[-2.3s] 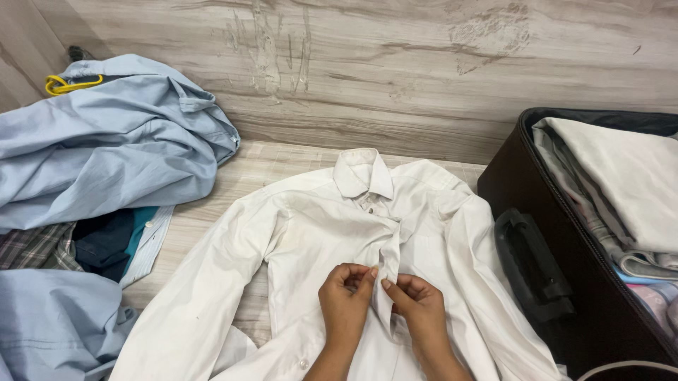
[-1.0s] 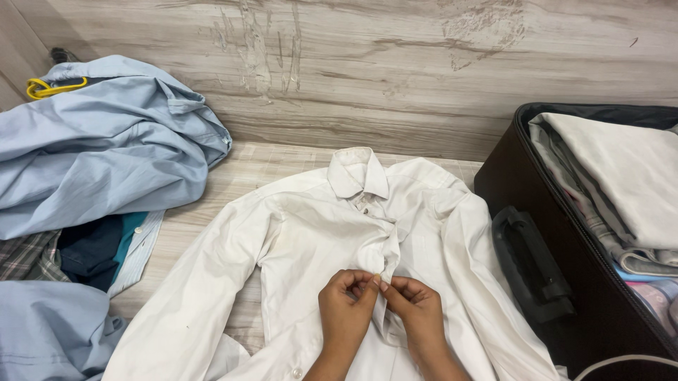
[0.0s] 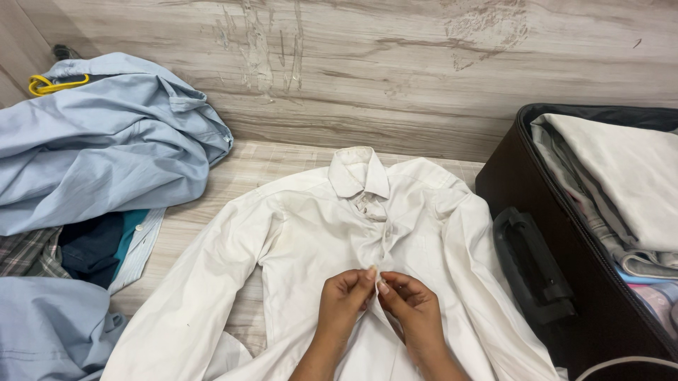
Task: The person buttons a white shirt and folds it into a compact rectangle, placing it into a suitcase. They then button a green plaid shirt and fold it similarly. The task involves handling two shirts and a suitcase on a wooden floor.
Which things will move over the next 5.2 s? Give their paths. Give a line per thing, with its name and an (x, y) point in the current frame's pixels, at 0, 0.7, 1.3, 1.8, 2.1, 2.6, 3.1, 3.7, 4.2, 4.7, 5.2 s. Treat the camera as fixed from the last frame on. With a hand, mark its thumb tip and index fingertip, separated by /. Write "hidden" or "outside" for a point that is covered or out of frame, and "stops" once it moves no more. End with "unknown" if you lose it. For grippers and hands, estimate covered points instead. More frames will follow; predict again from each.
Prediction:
left hand: (373, 270)/(379, 288) (380, 278)/(386, 285) (381, 323)/(380, 297) (309, 319)/(312, 311) (353, 321)/(351, 314) (390, 271)/(386, 272) (385, 272)/(379, 269) (383, 272)/(378, 272) (381, 267)/(378, 270) (386, 271)/(381, 272) (379, 265)/(380, 272)
right hand: (383, 288)/(380, 278) (388, 284)/(384, 280) (423, 202)/(422, 205) (396, 267)/(414, 258) (400, 274)/(402, 267) (401, 275)/(397, 277) (401, 273)/(393, 270) (391, 276)/(387, 268) (396, 274)/(386, 272) (388, 278)/(389, 270) (388, 277)/(384, 273)

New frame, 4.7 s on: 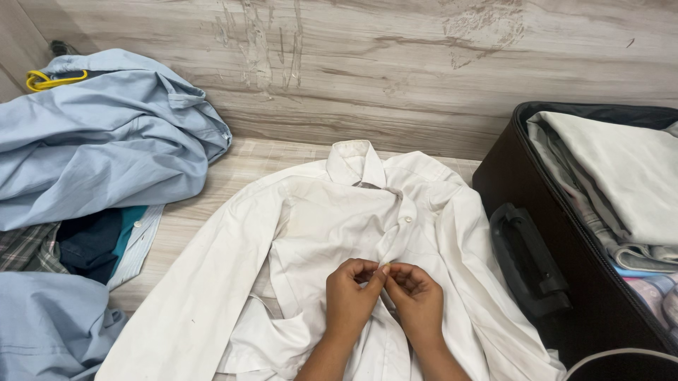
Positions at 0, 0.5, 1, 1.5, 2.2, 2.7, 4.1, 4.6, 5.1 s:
left hand: (385, 267)/(381, 269) (379, 262)/(379, 269) (392, 282)/(386, 273) (393, 279)/(388, 290) (370, 262)/(373, 256) (393, 263)/(384, 268) (388, 261)/(384, 262) (392, 262)/(390, 266) (393, 265)/(386, 274)
right hand: (387, 275)/(388, 267) (387, 273)/(383, 270) (405, 254)/(399, 257) (425, 216)/(430, 218) (414, 265)/(411, 267) (410, 262)/(405, 265) (405, 264)/(397, 264) (393, 272)/(393, 270) (389, 279)/(390, 262)

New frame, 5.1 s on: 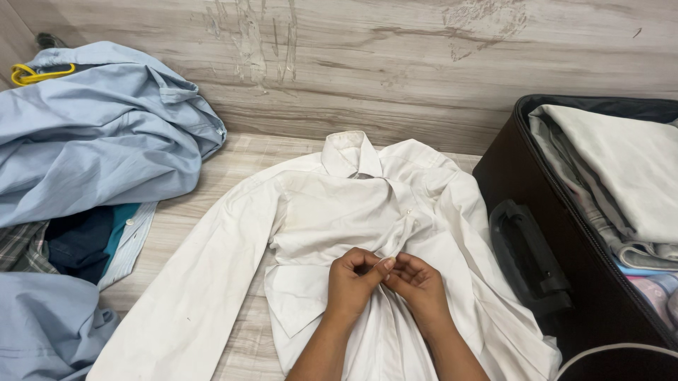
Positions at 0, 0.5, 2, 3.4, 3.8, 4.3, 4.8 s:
left hand: (390, 261)/(383, 271) (385, 257)/(391, 267) (376, 276)/(373, 275) (385, 276)/(377, 276) (377, 274)/(377, 276) (376, 273)/(379, 278) (248, 266)/(241, 246)
right hand: (387, 276)/(388, 258) (397, 265)/(386, 268) (388, 282)/(388, 286) (387, 282)/(384, 277) (378, 289)/(380, 268) (384, 282)/(382, 272) (389, 268)/(389, 262)

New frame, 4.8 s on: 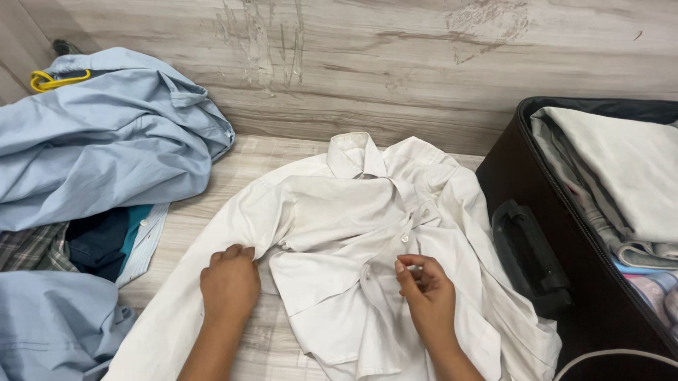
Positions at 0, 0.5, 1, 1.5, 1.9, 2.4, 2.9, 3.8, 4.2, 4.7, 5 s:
white button-up shirt: (369, 246) (400, 257) (444, 250) (437, 255) (445, 245) (459, 242) (445, 244) (447, 247) stops
left hand: (258, 263)/(251, 243) (330, 206)/(338, 187) (243, 210)/(243, 202) (268, 224)/(271, 195) (274, 228)/(285, 208) (333, 268)/(339, 247) (391, 276)/(383, 255) (380, 272)/(380, 264) (378, 271)/(376, 264) (392, 290)/(391, 271) (389, 283)/(385, 271)
right hand: (395, 265)/(395, 259) (455, 152)/(451, 149) (615, 139)/(605, 139) (468, 154)/(494, 129) (338, 292)/(326, 249) (383, 246)/(386, 238) (395, 275)/(382, 263) (389, 276)/(385, 265) (409, 271)/(386, 268) (401, 270)/(396, 272) (401, 271)/(396, 274)

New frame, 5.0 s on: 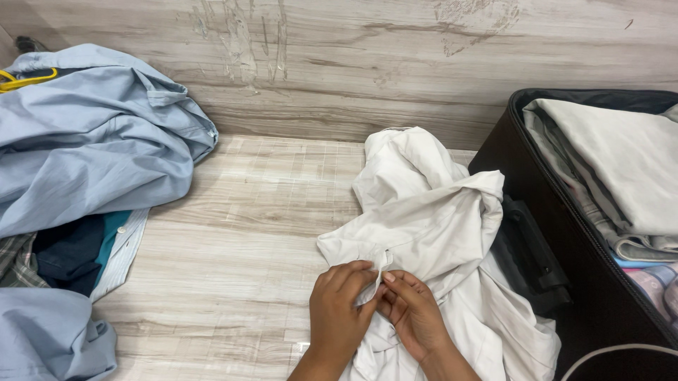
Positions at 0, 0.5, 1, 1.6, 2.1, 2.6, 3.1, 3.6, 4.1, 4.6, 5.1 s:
white button-up shirt: (436, 252) (435, 251) (415, 256) (332, 207) (330, 205) (325, 202) stops
left hand: (380, 288)/(375, 276) (365, 273)/(370, 280) (399, 365)/(409, 331) (376, 305)/(375, 295) (314, 258)/(320, 255) (335, 258)/(351, 262) (363, 281)/(359, 275) (367, 284)/(370, 275) (373, 299)/(370, 286) (365, 312)/(359, 297) (354, 298)/(352, 288)
right hand: (392, 275)/(387, 278) (375, 286)/(373, 284) (478, 221)/(461, 220) (410, 210)/(397, 213) (464, 193)/(476, 185) (363, 294)/(360, 264) (372, 294)/(369, 277) (378, 290)/(381, 281) (380, 288)/(386, 281) (382, 317)/(349, 272) (367, 303)/(359, 285)

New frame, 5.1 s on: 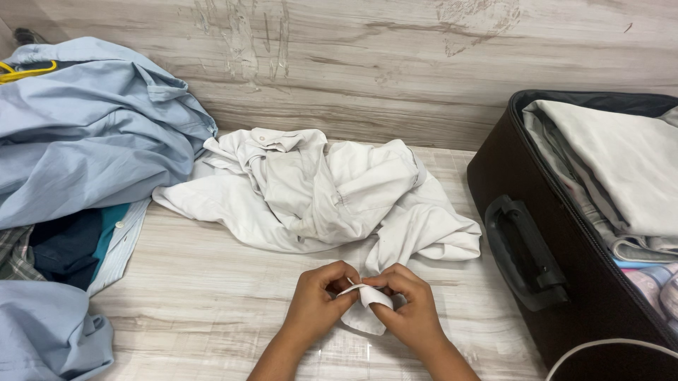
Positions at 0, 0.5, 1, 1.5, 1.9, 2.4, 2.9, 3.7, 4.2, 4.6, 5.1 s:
white button-up shirt: (328, 199) (331, 200) (333, 197) (329, 197) (338, 199) (327, 303) (336, 288) (400, 281) (383, 19) (302, 245) (294, 243)
left hand: (358, 296)/(356, 286) (354, 288)/(364, 272) (353, 284)/(357, 272) (365, 286)/(365, 282) (336, 247)/(333, 215) (301, 206)/(309, 186) outside/(267, 377) (225, 346)/(243, 319) outside (146, 299)/(154, 283) (60, 177)/(32, 158)
right hand: (370, 301)/(363, 283) (379, 293)/(371, 276) (379, 298)/(366, 268) (380, 284)/(379, 280) (365, 305)/(372, 307) (426, 315)/(430, 237) (438, 261)/(442, 247) (464, 188)/(464, 188) (550, 123)/(590, 79) (426, 275)/(432, 235) (409, 306)/(419, 267)

